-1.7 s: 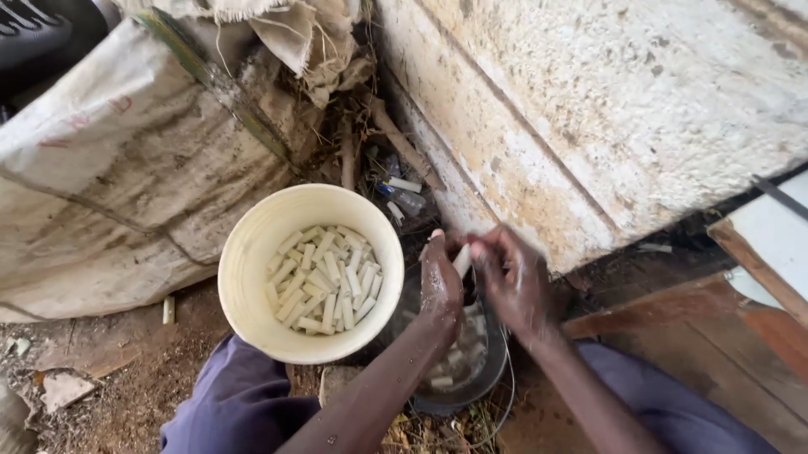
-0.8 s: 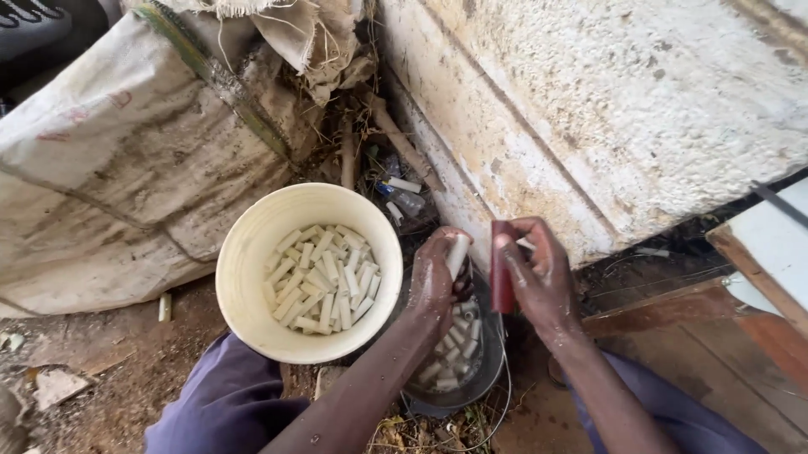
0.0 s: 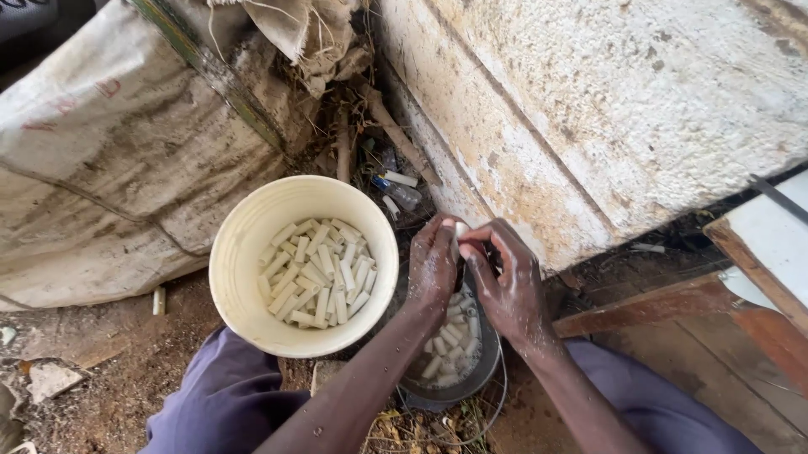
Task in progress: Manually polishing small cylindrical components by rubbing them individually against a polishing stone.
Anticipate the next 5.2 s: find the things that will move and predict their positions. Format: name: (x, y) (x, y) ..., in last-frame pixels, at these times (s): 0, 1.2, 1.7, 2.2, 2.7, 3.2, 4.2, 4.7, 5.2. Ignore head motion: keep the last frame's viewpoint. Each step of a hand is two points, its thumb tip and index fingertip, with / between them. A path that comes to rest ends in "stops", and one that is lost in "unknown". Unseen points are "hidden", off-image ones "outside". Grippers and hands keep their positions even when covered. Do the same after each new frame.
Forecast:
dark red polishing stone: hidden (503, 263) (499, 266) (480, 269) (474, 295) (462, 306) (471, 301) (492, 298) (478, 325)
small white cylindrical tube: (460, 236) (454, 245) (445, 243) (453, 243) (444, 234) (437, 230) (464, 239) (440, 286) (434, 309)
left hand: (451, 218)/(470, 227) (448, 230)/(473, 218) (441, 222)/(461, 228) (443, 216)/(460, 226) (423, 195)/(449, 224) (410, 195)/(443, 225) (453, 214)/(478, 246) (432, 259)/(447, 293) (431, 355)/(420, 349)
right hand: (462, 242)/(460, 242) (492, 225)/(490, 222) (491, 221)/(491, 216) (472, 228)/(469, 225) (459, 249)/(459, 244) (458, 253)/(458, 257) (467, 232)/(469, 237) (499, 267)/(494, 271) (437, 363)/(446, 359)

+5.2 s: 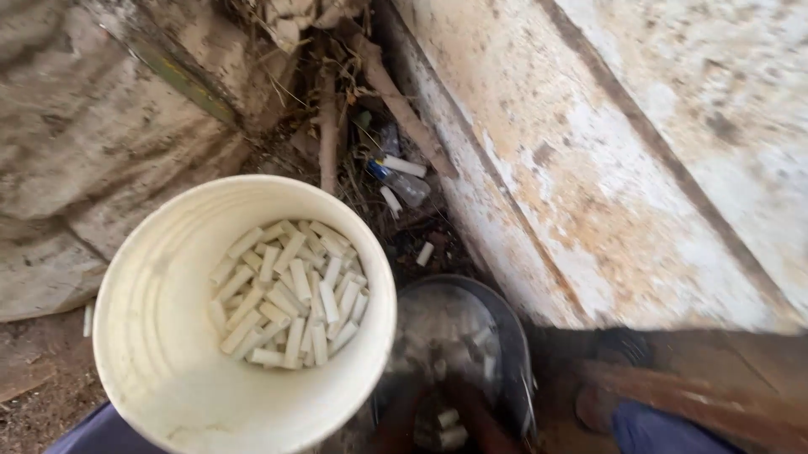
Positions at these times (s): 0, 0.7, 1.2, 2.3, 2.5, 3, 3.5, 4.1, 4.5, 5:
dark red polishing stone: (511, 374) (484, 395) (480, 395) (490, 363) (447, 376) (454, 375) (462, 373) (473, 372) (530, 395) (534, 295)
small white cylindrical tube: (449, 340) (437, 354) (447, 354) (333, 270) stops
small white cylindrical tube: hidden hidden hidden hidden hidden hidden (444, 342) (505, 344) (573, 330) (601, 283)
left hand: (437, 363)/(424, 354) (457, 352)/(454, 354) (463, 365)/(453, 354) (483, 369)/(500, 355) (440, 372)/(446, 366) (417, 388)/(429, 381) (434, 372)/(431, 374) (487, 387)/(484, 334) (568, 378)/(569, 317) (545, 254)/(547, 242)
right hand: (444, 375)/(454, 370) (468, 377)/(482, 354) (474, 386)/(480, 367) (498, 361)/(495, 334) (455, 354)/(459, 343) (405, 348)/(407, 346) (457, 343)/(456, 337) (507, 341)/(498, 337) (561, 327)/(552, 326) (563, 283)/(573, 268)

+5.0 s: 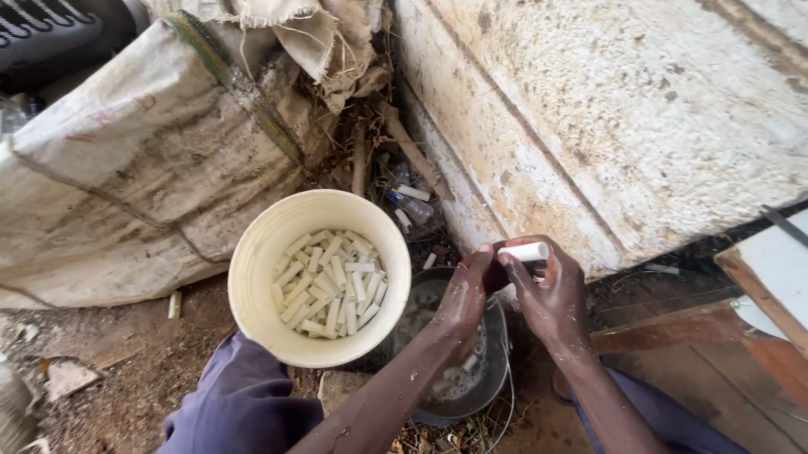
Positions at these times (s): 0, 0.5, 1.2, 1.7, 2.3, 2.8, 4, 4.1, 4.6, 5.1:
dark red polishing stone: (492, 267) (495, 270) (479, 275) (478, 264) (474, 259) (479, 256) (479, 257) (472, 254) (465, 240) (477, 248)
small white cylindrical tube: (523, 252) (530, 251) (512, 253) (538, 245) (485, 277) (494, 269) (495, 280) (506, 257) (519, 243) (488, 283)
left hand: (495, 240)/(501, 237) (485, 257)/(502, 246) (466, 257)/(485, 251) (458, 253)/(471, 253) (456, 243)/(476, 250) (452, 244)/(480, 246) (477, 244)/(485, 248) (486, 243)/(482, 247) (454, 241)/(455, 240) (457, 235)/(473, 231)
right hand: (502, 253)/(509, 245) (507, 268)/(497, 263) (490, 262)/(489, 259) (538, 237)/(520, 240) (484, 270)/(483, 263) (483, 268)/(483, 260) (486, 276)/(481, 273) (491, 267)/(494, 272) (535, 243)/(519, 247) (485, 281)/(491, 257)

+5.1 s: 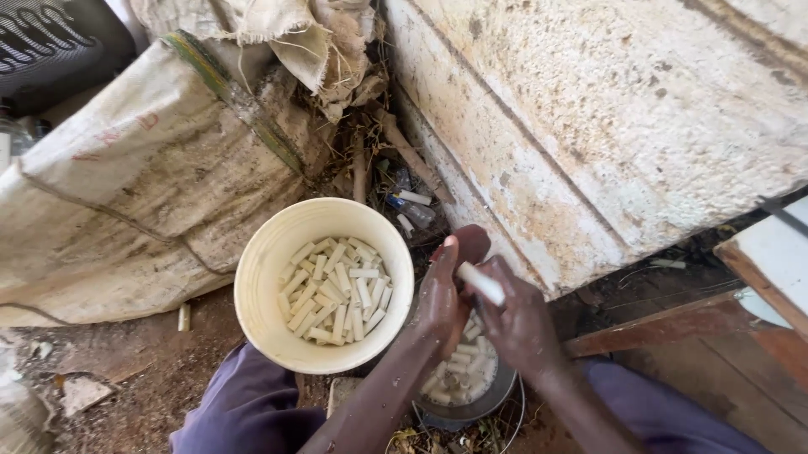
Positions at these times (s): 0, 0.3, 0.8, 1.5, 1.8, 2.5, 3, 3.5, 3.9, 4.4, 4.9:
small white cylindrical tube: (481, 282) (492, 255) (503, 247) (520, 248) (509, 249) (506, 261) (526, 244) (515, 244) (481, 286) (509, 248) (496, 253)
left hand: (448, 237)/(465, 232) (443, 245)/(462, 243) (446, 252)/(453, 251) (449, 254)/(450, 254) (463, 253)/(462, 256) (452, 263)/(455, 262) (430, 222)/(456, 236) (443, 236)/(468, 239) (463, 248)/(480, 257) (448, 250)/(465, 245) (444, 240)/(468, 237)
right hand: (478, 280)/(483, 256) (482, 267)/(481, 261) (501, 251)/(491, 258) (529, 234)/(500, 246) (511, 244)/(507, 246) (502, 255)/(504, 257) (527, 238)/(522, 235) (508, 245)/(510, 237) (480, 269)/(481, 270) (520, 236)/(510, 248) (480, 279)/(476, 273)

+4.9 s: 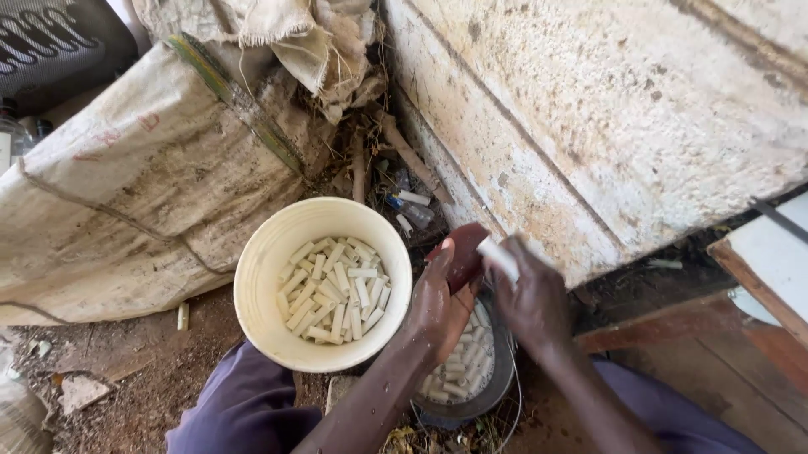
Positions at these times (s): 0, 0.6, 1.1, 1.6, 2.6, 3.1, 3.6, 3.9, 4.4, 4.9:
small white cylindrical tube: (499, 259) (502, 257) (497, 265) (513, 250) (513, 245) (516, 250) (501, 259) (472, 280) (481, 264) (504, 256)
left hand: (446, 245)/(471, 241) (440, 244)/(457, 238) (461, 268)/(469, 264) (473, 263)/(462, 263) (432, 240)/(440, 243) (439, 242)/(450, 248) (451, 249)/(462, 257) (452, 251)/(468, 245) (450, 246)/(464, 246) (444, 241)/(457, 238)
right hand: (482, 284)/(478, 277) (514, 253)/(491, 264) (489, 271)/(487, 276) (523, 244)/(505, 245) (520, 242)/(498, 239) (521, 245)/(510, 248) (481, 259)/(486, 258) (472, 267)/(473, 262) (464, 270)/(465, 264) (495, 250)/(501, 238)

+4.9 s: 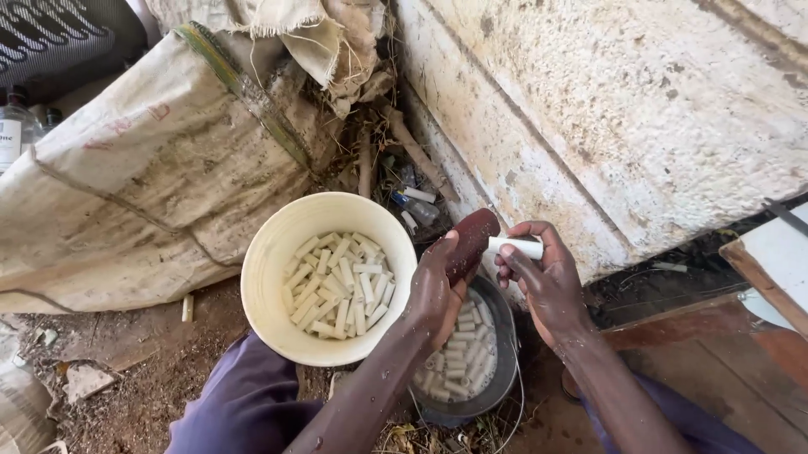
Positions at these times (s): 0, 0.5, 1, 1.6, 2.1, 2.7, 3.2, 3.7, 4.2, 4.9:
dark red polishing stone: (470, 243) (478, 243) (481, 245) (476, 239) (474, 236) (473, 246) (473, 241) (487, 238) (478, 245) (480, 247)
small white cylindrical tube: (515, 247) (498, 261) (489, 271) (541, 241) (508, 246) (497, 246) (493, 253) (491, 263) (505, 241) (521, 240)
left hand: (456, 230)/(468, 228) (466, 254)/(474, 263) (463, 245)/(483, 269) (458, 237)/(455, 246) (470, 235)/(461, 240) (442, 244)/(455, 244) (472, 233)/(459, 243) (460, 231)/(478, 251) (470, 232)/(465, 241) (468, 245)/(471, 250)
right hand: (506, 241)/(512, 229) (504, 252)/(505, 246) (484, 263)/(486, 261) (557, 231)/(539, 234) (526, 243)/(505, 248) (490, 261)/(491, 254) (506, 256)/(495, 256) (487, 260)/(492, 254) (519, 243)/(508, 242) (515, 243)/(520, 233)

